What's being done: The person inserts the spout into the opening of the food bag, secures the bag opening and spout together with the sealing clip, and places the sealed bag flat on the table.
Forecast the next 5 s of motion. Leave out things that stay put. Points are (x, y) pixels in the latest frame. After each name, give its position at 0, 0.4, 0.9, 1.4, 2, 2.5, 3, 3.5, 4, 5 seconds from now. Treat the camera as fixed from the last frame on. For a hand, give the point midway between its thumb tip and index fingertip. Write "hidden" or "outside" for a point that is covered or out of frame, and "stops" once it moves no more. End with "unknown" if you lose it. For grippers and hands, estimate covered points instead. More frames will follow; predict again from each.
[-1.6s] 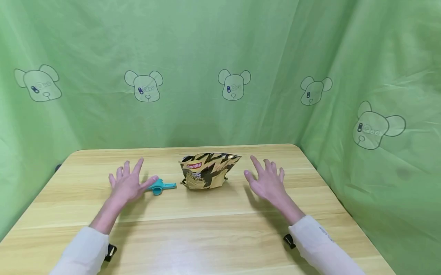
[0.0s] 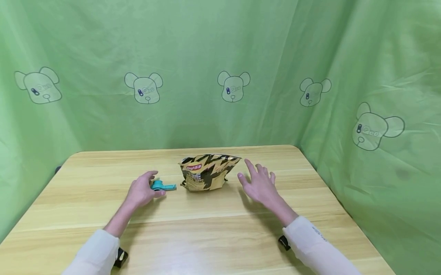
teal capped spout: (158, 186) (159, 186) (159, 188) (163, 189) (173, 192) (186, 191) (190, 190) (190, 199) (192, 195) (191, 194)
teal sealing clip: (163, 188) (163, 188) (163, 188) (166, 189) (177, 192) (191, 191) (193, 190) (189, 196) stops
left hand: (173, 181) (173, 184) (173, 186) (176, 187) (187, 188) (200, 188) (203, 188) (204, 183) (205, 187) (204, 189)
right hand: (253, 165) (252, 166) (251, 168) (243, 173) (234, 177) (218, 188) (217, 188) (216, 186) (216, 182) (217, 183)

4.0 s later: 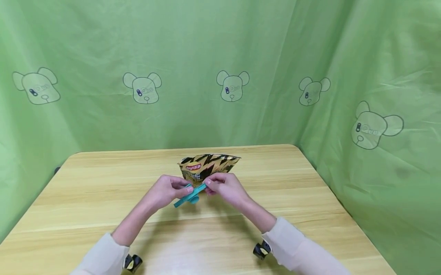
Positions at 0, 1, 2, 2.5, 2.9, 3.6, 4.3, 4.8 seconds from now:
teal sealing clip: (190, 196) (190, 196) (193, 198) (195, 200) (197, 203) (196, 213) (197, 216) (197, 217)
right hand: (216, 181) (216, 182) (217, 185) (216, 187) (219, 189) (227, 196) (229, 198) (223, 189)

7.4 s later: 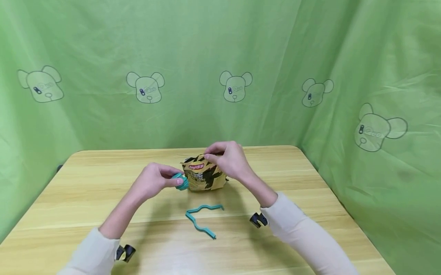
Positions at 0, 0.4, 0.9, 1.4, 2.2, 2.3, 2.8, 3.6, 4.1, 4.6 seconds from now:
teal capped spout: (181, 181) (176, 165) (179, 155) (183, 156) stops
left hand: (195, 177) (189, 161) (192, 151) (197, 152) (199, 154) (199, 155) (200, 156) stops

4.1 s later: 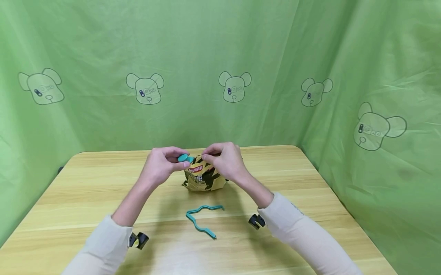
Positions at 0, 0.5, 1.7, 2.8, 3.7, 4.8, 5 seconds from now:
left hand: (201, 159) (200, 159) (197, 159) (193, 188) (205, 213) (204, 217) (205, 217)

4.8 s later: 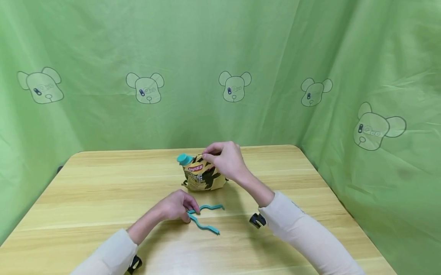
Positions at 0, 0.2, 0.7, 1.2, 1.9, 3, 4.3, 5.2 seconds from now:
teal sealing clip: (203, 216) (205, 214) (204, 215) (205, 217) (201, 208) (167, 184) (171, 168) (183, 166)
left hand: (205, 216) (205, 216) (206, 217) (204, 218) (198, 209) (169, 187) (173, 173) (185, 171)

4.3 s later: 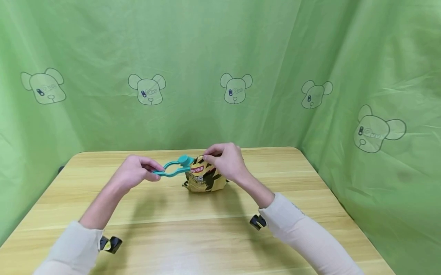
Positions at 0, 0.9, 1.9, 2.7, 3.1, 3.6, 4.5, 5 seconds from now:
teal sealing clip: (172, 169) (184, 166) (188, 164) stops
left hand: (174, 174) (186, 171) (190, 167) (191, 166) (192, 166) (192, 166) (195, 166) (205, 165)

